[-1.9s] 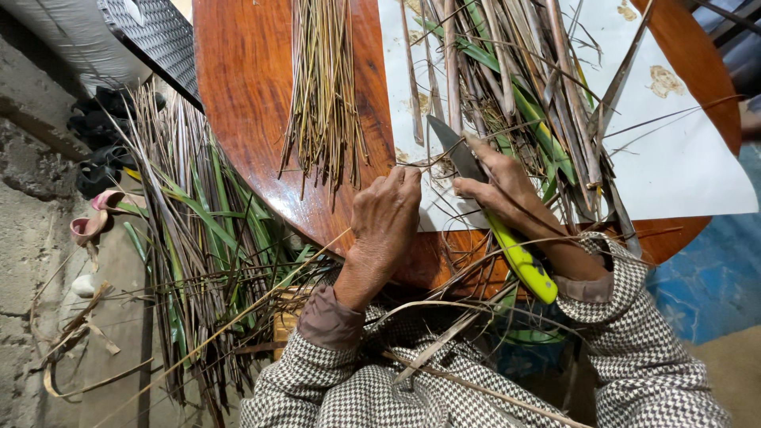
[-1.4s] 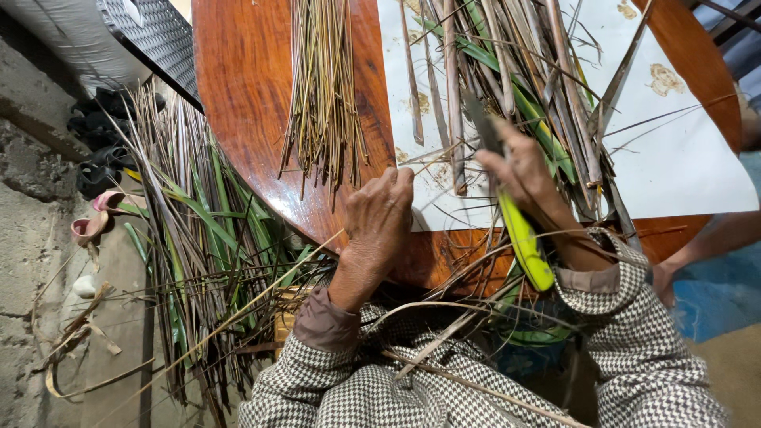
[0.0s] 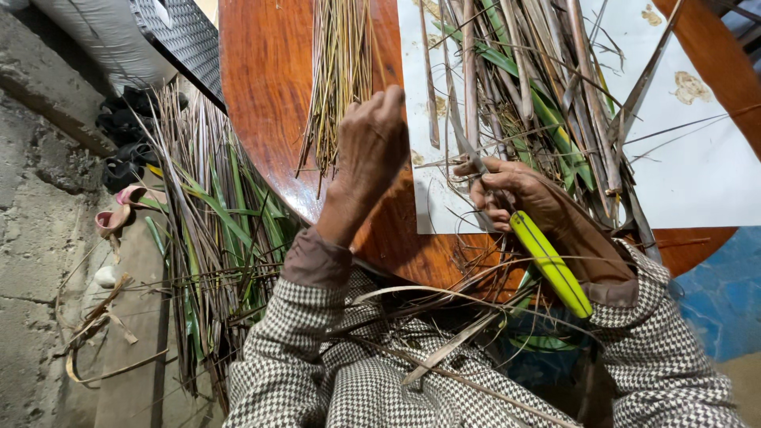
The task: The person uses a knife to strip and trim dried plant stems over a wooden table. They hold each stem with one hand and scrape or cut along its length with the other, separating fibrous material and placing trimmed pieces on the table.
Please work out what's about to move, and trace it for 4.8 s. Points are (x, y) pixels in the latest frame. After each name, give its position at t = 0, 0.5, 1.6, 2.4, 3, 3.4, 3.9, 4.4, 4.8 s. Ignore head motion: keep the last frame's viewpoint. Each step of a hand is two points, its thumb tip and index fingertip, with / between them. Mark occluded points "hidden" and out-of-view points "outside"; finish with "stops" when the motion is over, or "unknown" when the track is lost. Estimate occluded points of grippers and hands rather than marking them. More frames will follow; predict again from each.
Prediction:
knife with lime-green handle: (518, 221) (513, 215) (528, 190) (521, 179) (513, 191) (516, 186) (514, 181) stops
long dried brown leaf stem: (470, 77) (470, 77) (470, 77) (470, 77) (464, 83) (464, 75) (484, 68) stops
left hand: (390, 114)/(400, 109) (366, 133)/(367, 117) (450, 170)/(458, 160) (468, 181)/(457, 135) (457, 160)/(450, 131) (458, 137)/(457, 138) (478, 156)/(477, 155) (455, 138)/(459, 121) (465, 161)/(467, 160)
right hand: (484, 180)/(457, 175) (485, 171)/(465, 160) (511, 152)/(500, 144) (518, 137)/(487, 147) (495, 153)/(489, 186) (500, 147)/(487, 176) (504, 143)/(489, 172) (506, 129)/(488, 166) (503, 130)/(486, 168)

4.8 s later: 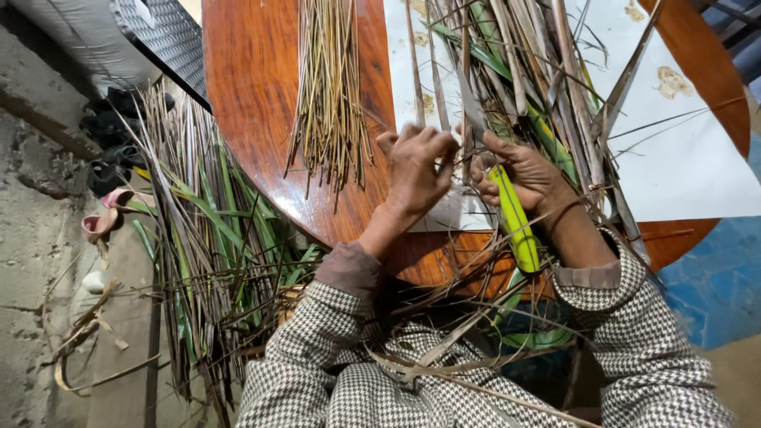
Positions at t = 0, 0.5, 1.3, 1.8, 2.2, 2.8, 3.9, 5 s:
knife with lime-green handle: (497, 174) (492, 173) (496, 176) (498, 193) (492, 200) (488, 204) (493, 211) (486, 212)
long dried brown leaf stem: (465, 65) (448, 54) (451, 63) (439, 61) (423, 63) (465, 83) (463, 72) (461, 70)
left hand: (451, 157)/(452, 156) (467, 170)/(464, 154) (463, 176)/(451, 160) (430, 147)/(428, 137) (389, 139)/(391, 144) (378, 176)/(383, 172) (395, 149)/(394, 149) (399, 156)/(398, 148)
right hand: (487, 125)/(471, 163) (485, 134)/(470, 160) (482, 138)/(479, 151) (473, 167)/(471, 146) (461, 179)/(457, 158) (459, 179)/(455, 165) (462, 194)/(447, 148) (453, 190)/(441, 150)

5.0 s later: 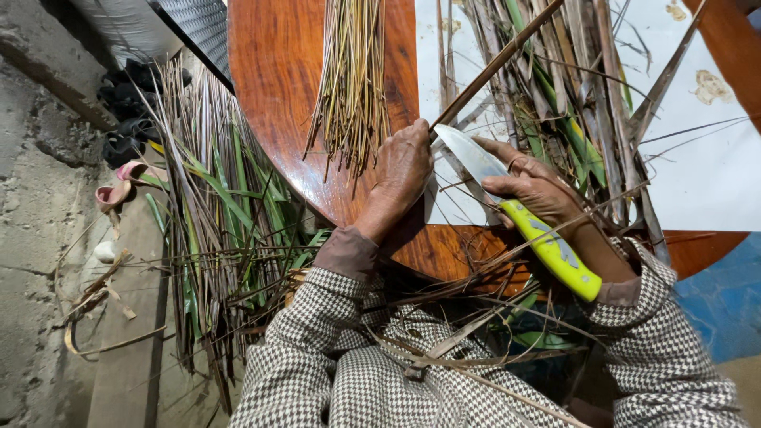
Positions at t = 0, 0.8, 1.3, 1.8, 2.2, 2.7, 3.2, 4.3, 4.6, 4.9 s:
knife with lime-green handle: (514, 210) (502, 189) (494, 186) (499, 179) (505, 175) stops
long dried brown leaf stem: (499, 61) (511, 76) (505, 73) (487, 92) (476, 113) (473, 125) (477, 122) (490, 101) (487, 107) (480, 116)
bundle of thin yellow stripped stems: (353, 78) (353, 78) (353, 78) (353, 78) (353, 78) (353, 78) (352, 45) (350, 59) stops
left hand: (424, 146)/(423, 138) (440, 158)/(443, 149) (427, 158)/(433, 151) (397, 197)/(404, 180) (373, 226)/(380, 220) (391, 172)/(402, 147) (378, 137)/(372, 133) (434, 170)/(442, 153) (424, 181)/(436, 167) (376, 230)/(384, 218)
right hand: (482, 185)/(471, 143) (470, 157)/(467, 140) (464, 145)/(460, 135) (471, 139)/(469, 127) (481, 135)/(477, 123) (486, 139)/(483, 128) (487, 135)/(483, 125) (485, 140)/(479, 128) (485, 139)/(479, 128) (488, 139)/(486, 126)

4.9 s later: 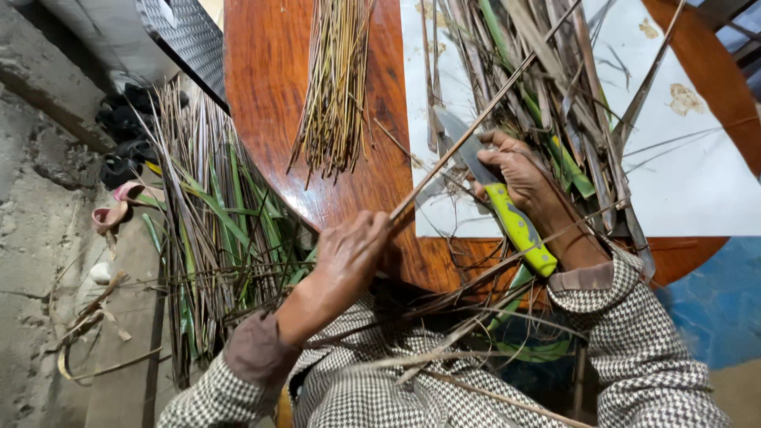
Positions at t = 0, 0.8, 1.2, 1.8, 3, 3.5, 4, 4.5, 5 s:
long dried brown leaf stem: (466, 136) (453, 142) (454, 147) (433, 174) (410, 200) (397, 215) (379, 226) (368, 240) (355, 246)
left hand: (370, 247)/(378, 235) (430, 168)/(430, 164) (434, 174)/(437, 168) (406, 204)/(412, 197) (398, 208)/(407, 204) (434, 181)/(440, 172) (418, 191)/(426, 183) (411, 196)/(420, 188) (383, 215)/(394, 213)
right hand: (475, 156)/(472, 144) (462, 157)/(458, 145) (464, 159)/(456, 152) (466, 151)/(461, 150) (469, 153)/(464, 151) (464, 154)/(459, 153) (469, 149)/(466, 148) (465, 153)/(464, 153) (475, 147)/(469, 146)

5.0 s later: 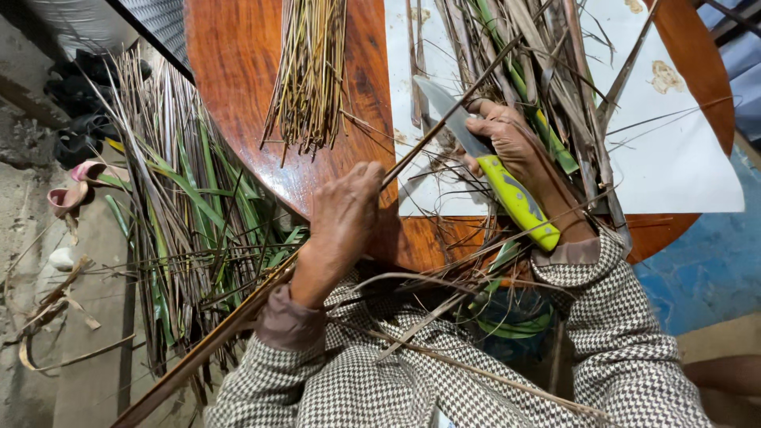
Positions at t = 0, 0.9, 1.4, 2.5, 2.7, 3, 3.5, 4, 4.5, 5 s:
knife with lime-green handle: (489, 165) (500, 151) (483, 171) (486, 175) (483, 176) (500, 156) (487, 178) (503, 154) (477, 185) (490, 171)
long dried brown leaf stem: (333, 226) (324, 232) (341, 223) (338, 230) (348, 233) (340, 239) (354, 216) (386, 191) (406, 177) (421, 171)
left hand: (362, 193)/(374, 190) (358, 206)/(356, 212) (398, 166)/(405, 157) (405, 166)/(415, 158) (420, 174)/(432, 167) (384, 210)/(395, 194) (406, 168)/(414, 162) (364, 210)/(374, 200) (393, 194)/(398, 191) (375, 237)/(372, 225)
right hand: (458, 120)/(452, 119) (476, 111)/(475, 115) (457, 133)/(450, 120) (457, 131)/(452, 134) (452, 129)/(449, 138) (479, 104)/(481, 120) (459, 121)/(457, 142) (485, 94)/(480, 118) (447, 129)/(444, 154) (465, 116)/(463, 136)

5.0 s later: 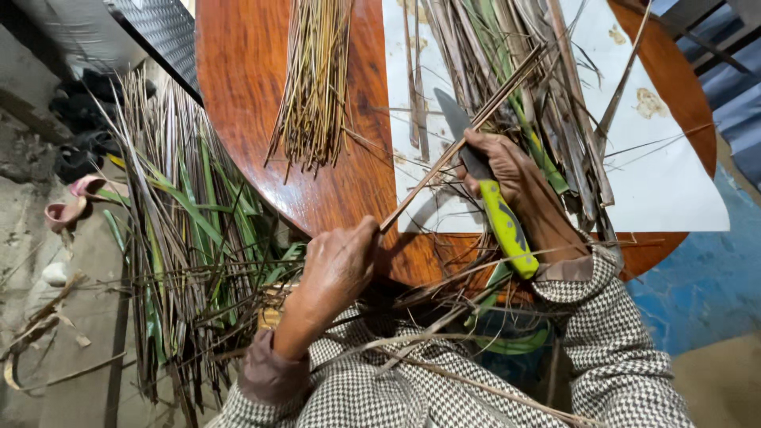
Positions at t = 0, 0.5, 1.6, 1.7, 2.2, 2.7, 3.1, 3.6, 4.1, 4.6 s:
knife with lime-green handle: (487, 185) (482, 194) (475, 199) (476, 198) (482, 182) (471, 159) (474, 166) (476, 162) (455, 180) (463, 175)
long dried brown leaf stem: (422, 184) (451, 117) (434, 136) (434, 136) (438, 130) (443, 119) (447, 123) (454, 110) (450, 99) (452, 104)
left hand: (376, 247)/(374, 235) (377, 215)/(380, 218) (421, 188)/(427, 191) (421, 187)/(425, 190) (428, 167)/(429, 170) (430, 148)/(431, 151) (432, 147)/(436, 149) (450, 134)/(451, 125) (429, 122)/(437, 119) (440, 130)/(448, 136)
right hand: (464, 133)/(462, 152) (462, 135)/(454, 159) (455, 161)/(453, 132) (456, 159)/(450, 128) (450, 124)/(452, 108) (428, 147)/(434, 125) (442, 149)/(446, 128) (434, 163)/(451, 141) (415, 166)/(430, 165) (417, 194)/(444, 165)

